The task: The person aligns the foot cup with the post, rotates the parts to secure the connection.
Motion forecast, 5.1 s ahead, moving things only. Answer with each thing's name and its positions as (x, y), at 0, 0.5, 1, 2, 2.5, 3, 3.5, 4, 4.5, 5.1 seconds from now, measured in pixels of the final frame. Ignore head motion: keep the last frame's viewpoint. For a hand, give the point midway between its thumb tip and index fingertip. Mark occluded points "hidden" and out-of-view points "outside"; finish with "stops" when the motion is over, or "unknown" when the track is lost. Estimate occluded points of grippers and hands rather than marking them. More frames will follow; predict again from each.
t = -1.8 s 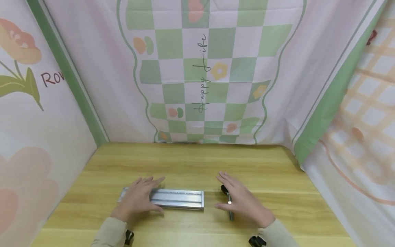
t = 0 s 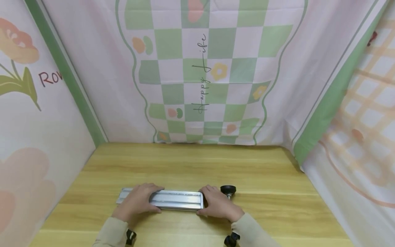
silver aluminum post: (162, 199) (163, 198) (164, 194) (170, 184) (176, 178) (179, 175) (183, 173) (186, 173) (191, 174) (196, 178)
left hand: (171, 200) (171, 199) (172, 195) (178, 186) (183, 180) (187, 178) (191, 178) (192, 176) (193, 174) (201, 178)
right hand: (205, 203) (205, 202) (205, 196) (212, 177) (217, 163) (219, 159) (222, 155) (224, 151) (222, 151) (218, 151)

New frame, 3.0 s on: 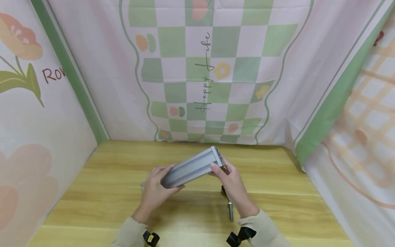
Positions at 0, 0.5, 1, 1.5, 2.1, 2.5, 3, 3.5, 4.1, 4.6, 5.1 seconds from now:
silver aluminum post: (181, 174) (184, 172) (188, 172) (193, 173) (198, 177) (200, 179) (203, 180) (206, 179) stops
left hand: (188, 177) (192, 177) (193, 174) (194, 172) (202, 177) (207, 183) (211, 184) (215, 183) (215, 182) (215, 170) (212, 153)
right hand: (221, 158) (224, 155) (226, 151) (224, 150) (221, 151) (218, 152) (220, 151) (223, 149) stops

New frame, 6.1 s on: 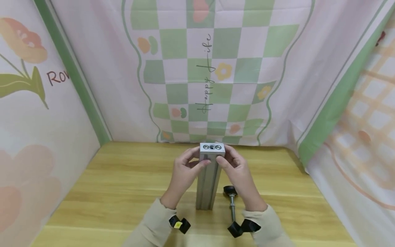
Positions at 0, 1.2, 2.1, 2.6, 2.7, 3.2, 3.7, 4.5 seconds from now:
black foot cup with threaded stem: (232, 198) (232, 198) (231, 198) (231, 199) (231, 198) (232, 183) (232, 167) (238, 144)
right hand: (226, 151) (233, 177) (233, 189) (232, 190) (232, 188) (232, 173) (233, 156) (239, 132)

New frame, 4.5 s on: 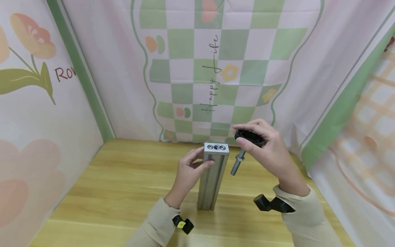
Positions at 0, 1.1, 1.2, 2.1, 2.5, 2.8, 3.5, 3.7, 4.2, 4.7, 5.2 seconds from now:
black foot cup with threaded stem: (245, 146) (230, 121) (228, 121) (222, 124) stops
right hand: (244, 134) (230, 107) (228, 107) (222, 112) (230, 110) (229, 111) (227, 107) (229, 107) (232, 111) (225, 112) (231, 110)

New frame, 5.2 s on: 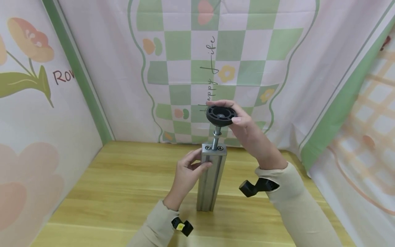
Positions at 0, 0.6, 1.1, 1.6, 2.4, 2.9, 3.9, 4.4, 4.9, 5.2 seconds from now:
right hand: (227, 111) (231, 110) (223, 113) (231, 107) (233, 116) (242, 112) (233, 116) (240, 115) (234, 116) (228, 113)

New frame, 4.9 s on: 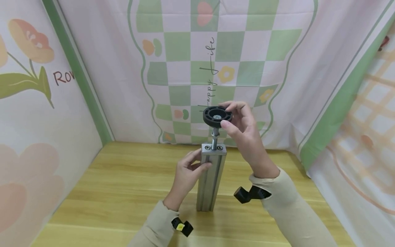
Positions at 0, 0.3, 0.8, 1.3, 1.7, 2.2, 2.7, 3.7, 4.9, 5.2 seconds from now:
right hand: (233, 117) (227, 114) (232, 110) (232, 114) (228, 114) (231, 110) (231, 113) (232, 107) (231, 107) (228, 108)

